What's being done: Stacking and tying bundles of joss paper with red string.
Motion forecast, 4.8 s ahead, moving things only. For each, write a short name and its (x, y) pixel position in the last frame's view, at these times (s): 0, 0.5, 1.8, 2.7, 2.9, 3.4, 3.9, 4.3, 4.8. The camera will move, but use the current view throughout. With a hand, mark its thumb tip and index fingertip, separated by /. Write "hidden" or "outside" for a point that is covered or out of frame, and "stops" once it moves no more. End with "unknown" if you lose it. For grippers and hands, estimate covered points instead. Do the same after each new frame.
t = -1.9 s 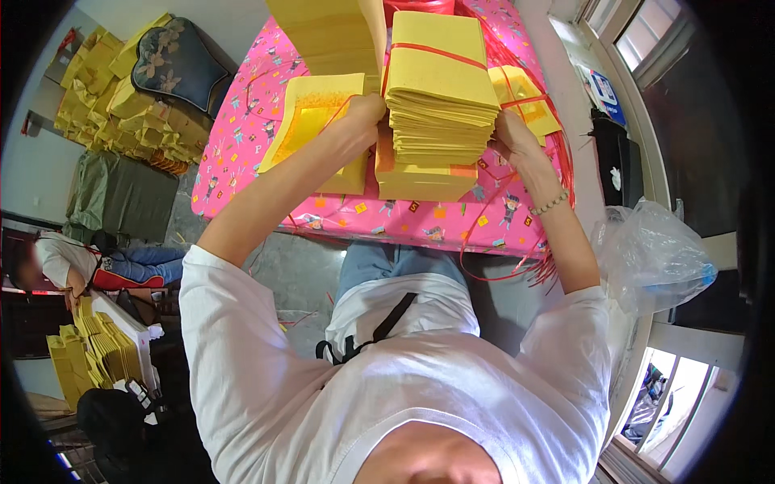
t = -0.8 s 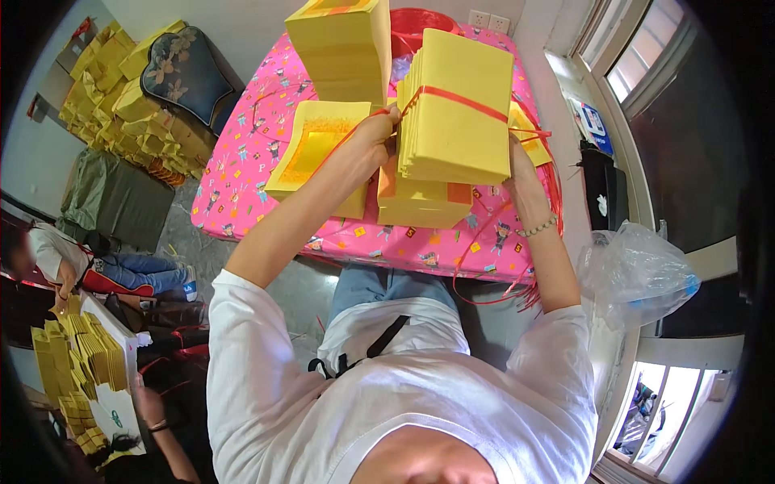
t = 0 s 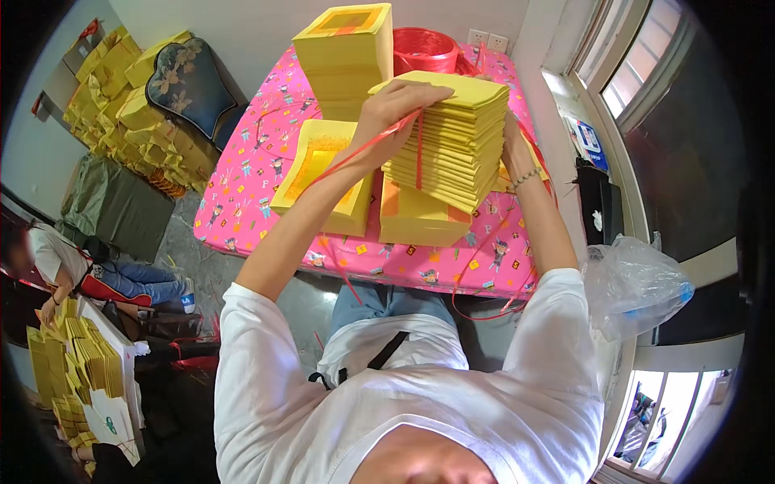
bundle of folded yellow joss paper: (446, 136) (432, 147) (432, 160) (430, 153) stops
red tying string: (419, 127) (408, 158) (405, 104) (397, 131) (395, 131) (381, 130) (379, 130) (384, 132) (407, 105)
left hand: (420, 104)/(447, 92) (414, 140)/(439, 129) (438, 89)/(436, 85) (437, 74)/(435, 85) (436, 73)/(433, 86) (425, 71)/(421, 86) (426, 70)/(422, 85) (428, 73)/(427, 87) (434, 80)/(433, 88)
right hand: (486, 96)/(477, 92) (467, 87)/(453, 93) (422, 75)/(412, 65) (476, 178)/(512, 136) (439, 228)/(496, 161) (433, 223)/(485, 160) (431, 224)/(485, 162) (496, 148)/(518, 119) (420, 72)/(412, 74)

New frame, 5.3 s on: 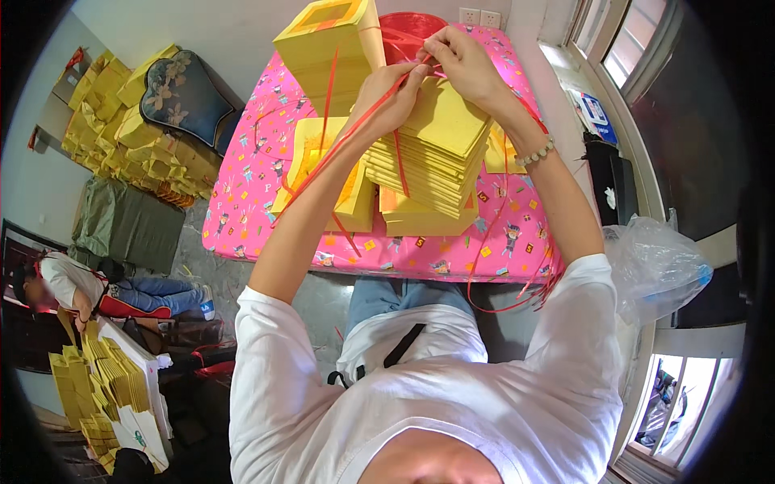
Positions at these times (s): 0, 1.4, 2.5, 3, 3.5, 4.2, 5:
bundle of folded yellow joss paper: (427, 143) (431, 144) (420, 145) (415, 142) (412, 141) (406, 125) (405, 145)
red tying string: (403, 82) (419, 105) (415, 106) (411, 104) (402, 102) (394, 92) (399, 133)
left hand: (425, 69)/(422, 74) (396, 109)/(402, 107) (371, 89)/(375, 87) (358, 104)/(363, 111) (358, 107)/(362, 115) (339, 99)/(351, 90) (333, 107)/(350, 104)
right hand: (425, 45)/(425, 51) (482, 67)/(479, 65) (476, 183)/(472, 180) (475, 180)/(475, 177) (472, 176)/(470, 161) (479, 104)/(459, 90) (487, 100)/(480, 102)

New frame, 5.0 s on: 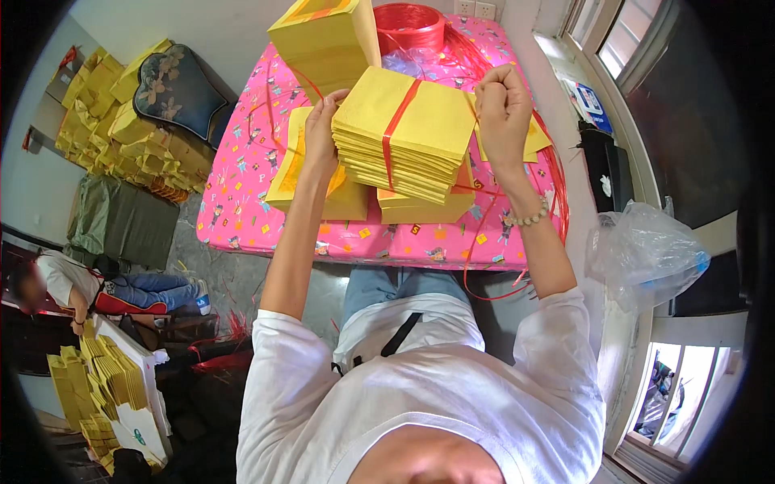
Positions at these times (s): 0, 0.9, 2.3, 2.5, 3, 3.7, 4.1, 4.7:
bundle of folded yellow joss paper: (403, 131) (418, 142) stops
red tying string: (397, 119) (397, 115) (436, 113) (452, 111) (461, 99) (446, 116) (451, 116) (449, 133)
left hand: (330, 94)/(348, 91) (325, 34)/(350, 36) (462, 92)/(467, 103) (456, 103)/(470, 93) (447, 100)/(453, 90) (424, 101)/(421, 101) (435, 90)/(441, 100) (423, 92)/(428, 108)
right hand: (486, 87)/(479, 88) (491, 24)/(467, 35) (477, 111)/(481, 118) (483, 91)/(473, 98) (470, 103)/(462, 106) (490, 141)/(491, 138) (489, 124)/(485, 126) (479, 152)/(478, 155)

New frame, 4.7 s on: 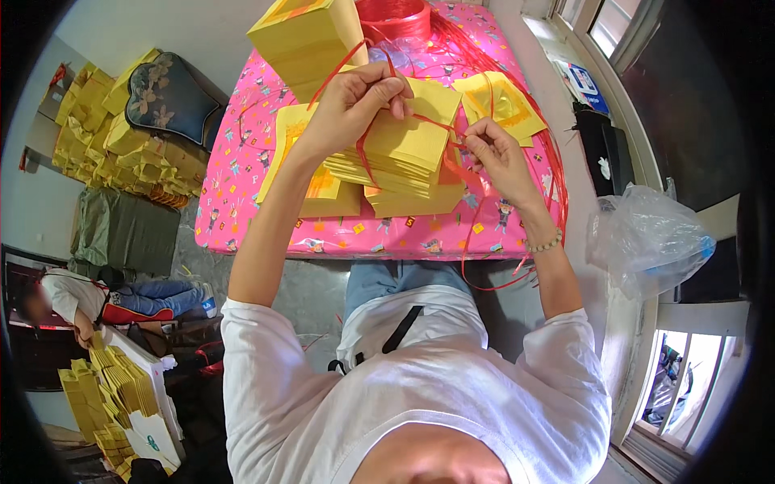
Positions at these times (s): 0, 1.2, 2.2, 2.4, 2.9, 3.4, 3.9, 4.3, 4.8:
red tying string: (434, 122) (453, 101) (445, 118) (445, 119) (444, 120) (443, 103) (439, 94) (445, 103) (421, 112)
left hand: (401, 82)/(408, 99) (457, 107)/(454, 120) (433, 116)/(437, 115) (433, 111)/(438, 106) (436, 105)/(442, 98) (435, 95)/(439, 88) (433, 92)/(433, 82) (416, 103)/(419, 95) (352, 94)/(348, 76)
right hand: (468, 140)/(467, 143) (462, 80)/(458, 70) (451, 104)/(442, 98) (448, 106)/(437, 97) (443, 105)/(442, 101) (445, 103)/(439, 95) (457, 89)/(455, 78) (487, 103)/(491, 98) (495, 114)/(492, 104)

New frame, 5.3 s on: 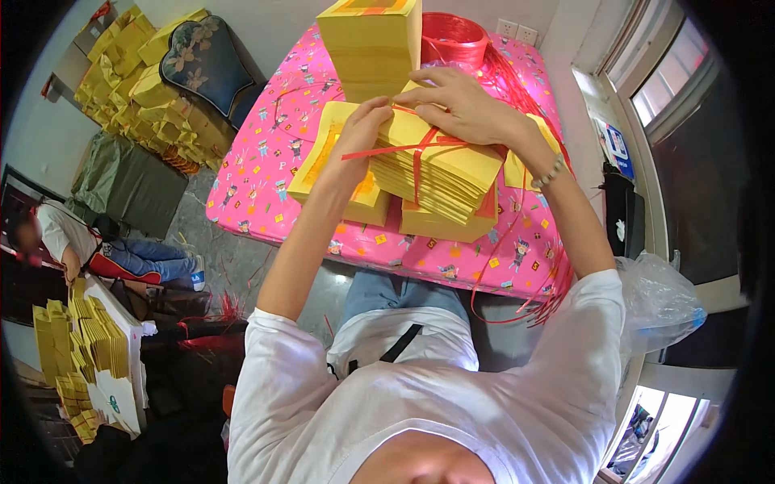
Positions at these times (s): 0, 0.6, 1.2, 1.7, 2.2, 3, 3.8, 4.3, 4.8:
bundle of folded yellow joss paper: (436, 155) (438, 151) (442, 148) (439, 154) (441, 146) (444, 153) (464, 147) (449, 166) (461, 163)
red tying string: (426, 140) (439, 138) (437, 124) (438, 144) (442, 142) (444, 152) (460, 141) (446, 160) (463, 155)
left hand: (389, 106)/(386, 97) (381, 103)/(393, 96) (383, 110)/(395, 106) (414, 144)/(397, 124) (405, 141)/(397, 130) (402, 147)/(380, 132) (400, 141)/(380, 115) (405, 147)/(386, 122) (416, 156)/(386, 112)
right hand: (426, 105)/(406, 92) (437, 91)/(417, 71) (464, 197)/(521, 123) (504, 142)/(483, 140) (467, 186)/(503, 139) (501, 158)/(508, 135) (512, 179)/(526, 133) (514, 156)/(509, 132) (522, 162)/(520, 136)

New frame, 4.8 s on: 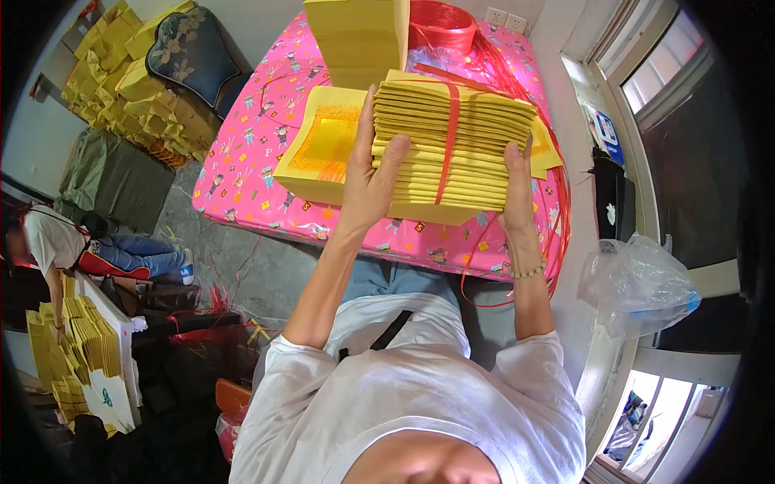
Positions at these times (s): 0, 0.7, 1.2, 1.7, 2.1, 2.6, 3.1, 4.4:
bundle of folded yellow joss paper: (451, 140) (435, 142) (437, 132) (436, 140) stops
red tying string: (452, 136) (437, 124) (437, 141) (435, 148) (433, 147) (431, 148) (427, 147) (426, 152)
left hand: (404, 135)/(374, 92) (346, 137)/(364, 125) (399, 182)/(359, 119) (408, 140)/(362, 109) (397, 141)/(366, 116) (375, 123)/(361, 122) (377, 120)/(361, 124) (370, 93)/(383, 103)
right hand: (512, 143)/(510, 118) (517, 157)/(490, 135) (486, 193)/(503, 132) (503, 143)/(503, 111) (494, 151)/(494, 114) (486, 163)/(499, 122) (481, 160)/(499, 119) (506, 116)/(485, 98)

